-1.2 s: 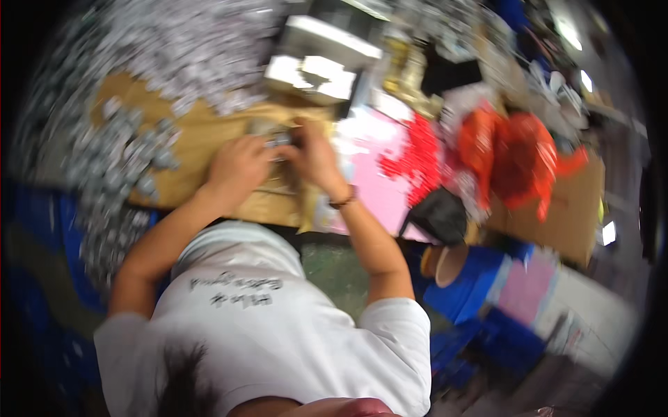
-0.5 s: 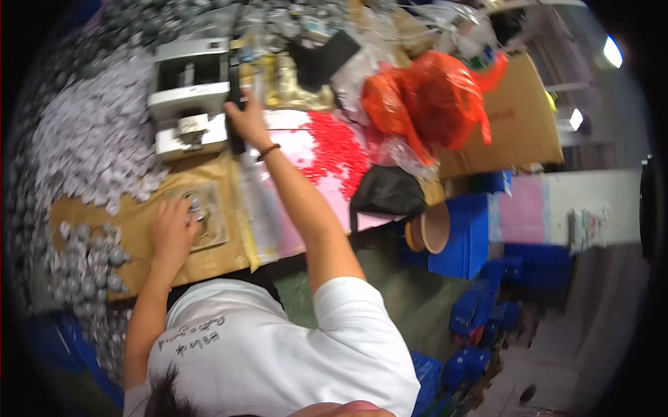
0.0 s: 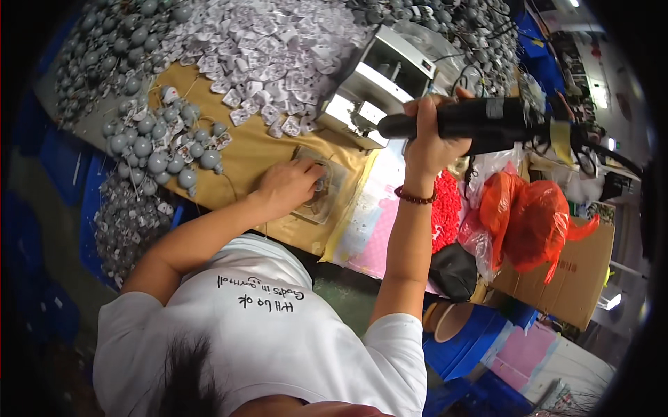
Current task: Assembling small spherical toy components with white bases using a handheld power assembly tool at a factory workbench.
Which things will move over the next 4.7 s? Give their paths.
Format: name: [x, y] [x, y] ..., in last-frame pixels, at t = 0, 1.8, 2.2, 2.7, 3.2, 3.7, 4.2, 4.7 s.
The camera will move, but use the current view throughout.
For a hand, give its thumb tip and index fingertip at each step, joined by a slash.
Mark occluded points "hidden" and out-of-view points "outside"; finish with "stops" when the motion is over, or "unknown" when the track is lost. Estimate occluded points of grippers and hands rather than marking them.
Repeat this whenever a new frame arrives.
black electric screwdriver: [470, 120] [418, 163] [414, 143] [396, 141] stops
grey ball toy with white base: [316, 179] [321, 181] [323, 179] [313, 172] [143, 121] hidden hidden hidden
white plastic base: hidden hidden hidden hidden hidden [240, 110] [282, 142] [315, 183]
left hand: [312, 188]/[321, 173] [313, 188]/[320, 172] [314, 189]/[321, 176] [298, 180]/[306, 166] [142, 122]/[145, 104] [237, 122]/[238, 110] [279, 154]/[281, 138] [308, 192]/[317, 174]
right hand: [421, 99]/[456, 88] [389, 155]/[404, 146] [405, 166]/[413, 159] [345, 147]/[337, 148] [422, 185]/[419, 182] [417, 200]/[419, 199] [418, 193]/[419, 188] [389, 166]/[394, 159]

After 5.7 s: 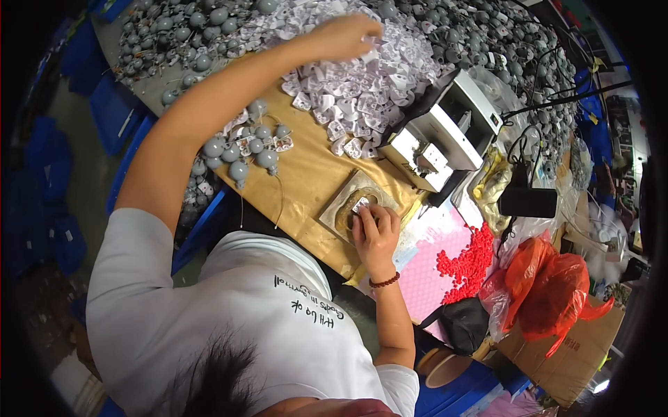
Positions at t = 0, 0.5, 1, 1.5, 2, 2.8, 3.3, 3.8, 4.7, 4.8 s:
grey ball toy on string: hidden hidden [368, 36] [375, 35] [381, 83] [315, 200] [330, 224] [342, 206] [393, 210] [385, 210]
grey ball toy on string: hidden hidden [334, 77] [381, 71] [388, 117] [363, 124] stops
left hand: [368, 47]/[378, 36] [371, 4]/outside [346, 60]/[370, 40] [346, 73]/[372, 46] [352, 101]/[392, 89] [328, 213]/[332, 207] [325, 235]/[332, 233] [336, 219]/[362, 207] [343, 217]/[358, 208] [344, 217]/[358, 209]
right hand: [361, 218]/[363, 210] [405, 217]/[414, 209] [414, 203]/[415, 198] [416, 201]/[416, 194] [407, 193]/[416, 182] [370, 229]/[366, 221] [364, 225]/[363, 206] [367, 228]/[365, 208] [388, 215]/[400, 199] [383, 216]/[395, 199]

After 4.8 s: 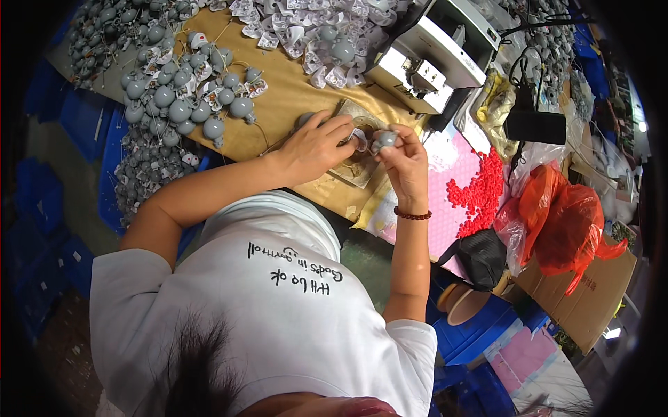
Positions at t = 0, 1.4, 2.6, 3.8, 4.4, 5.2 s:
black electric screwdriver: [447, 111] [529, 124] [454, 162] [448, 113] stops
grey ball toy on string: [384, 140] [361, 144] [355, 152] [365, 137] [114, 78] hidden
left hand: [338, 154]/[353, 143] [353, 146]/[365, 135] [356, 144]/[362, 135] [353, 148]/[363, 133] [160, 80]/[175, 55] [296, 104]/[306, 90]
right hand: [383, 146]/[393, 127] [495, 92]/[540, 83] [377, 136]/[430, 110] [379, 132]/[382, 128] [450, 140]/[445, 134] [485, 175]/[486, 171]

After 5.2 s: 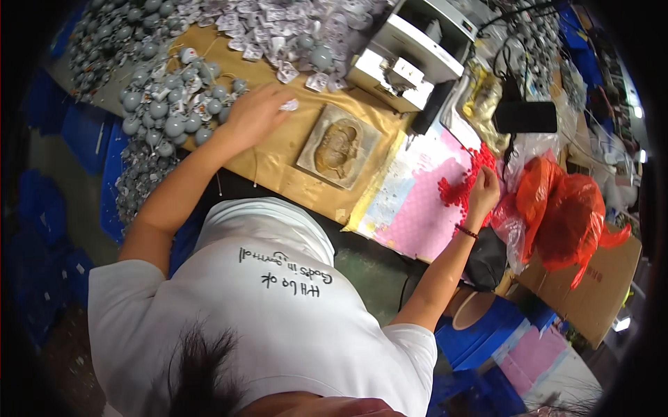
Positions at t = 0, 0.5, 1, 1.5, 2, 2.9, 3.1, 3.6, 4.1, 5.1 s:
black electric screwdriver: [430, 109] [430, 109] [430, 109] [430, 109] [430, 109] [430, 109] [430, 109] [430, 109] [430, 109] [512, 127]
grey ball toy on string: [322, 57] [322, 57] [322, 57] [318, 54] [325, 96] [318, 158] [332, 148] [369, 137] [352, 134] [345, 144]
white plastic base: [289, 104] [344, 155] [338, 138] [339, 141] [339, 141] [342, 138] [343, 137] [343, 140] [341, 136] hidden
left hand: [282, 111]/[290, 97] [337, 160]/[344, 147] [331, 142]/[344, 119] [316, 65]/[324, 42] [338, 125]/[326, 77] [322, 163]/[326, 146] [323, 161]/[341, 142] [324, 158]/[340, 145] [323, 158]/[334, 148] [336, 148]/[345, 133]
right hand: [477, 171]/[478, 167] [458, 149]/[461, 146] [344, 150]/[345, 143] [354, 148]/[360, 132] [343, 150]/[345, 125] [350, 161]/[343, 144] [357, 165]/[348, 148] [366, 147]/[375, 129] [345, 142]/[362, 134] [493, 98]/[531, 109]

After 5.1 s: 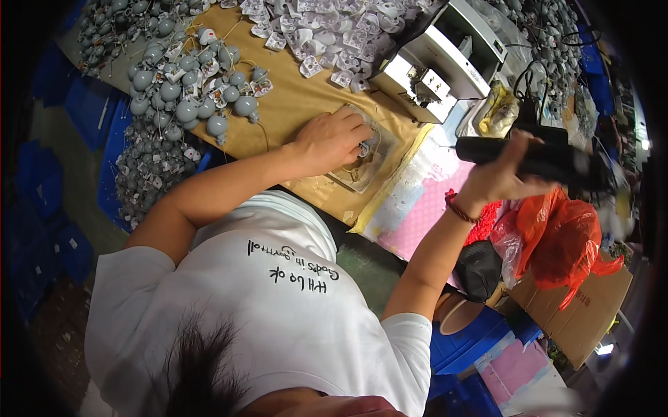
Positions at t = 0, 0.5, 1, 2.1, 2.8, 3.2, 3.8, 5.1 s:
black electric screwdriver: [532, 162] [503, 69] [470, 150] [445, 194] [459, 132] stops
grey ball toy on string: [363, 149] [366, 150] [365, 151] [364, 147] [370, 145] [370, 135] [162, 60] hidden
left hand: [354, 151]/[365, 138] [356, 153]/[365, 139] [356, 152]/[367, 139] [354, 151]/[367, 139] [355, 154]/[367, 140] [357, 145]/[368, 128] [174, 59]/[171, 41] [353, 155]/[366, 146]
right hand: [518, 129]/[551, 145] [469, 48]/[490, 44] [412, 125]/[455, 104] [383, 153]/[427, 139] [447, 136]/[460, 129] [405, 105]/[398, 100] [472, 170]/[469, 162] [393, 163]/[402, 164]

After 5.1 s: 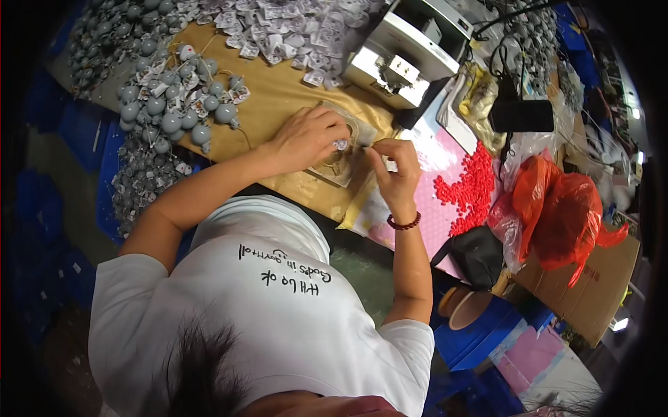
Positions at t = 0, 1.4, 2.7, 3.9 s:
grey ball toy on string: hidden [317, 16] [322, 143] [352, 135]
left hand: [331, 149]/[342, 138] [321, 10]/[324, 13] [309, 157]/[327, 141] [318, 154]/[333, 143]
right hand: [371, 151]/[379, 150] [381, 128]/[394, 109] [342, 164]/[341, 140] [351, 146]/[358, 137]

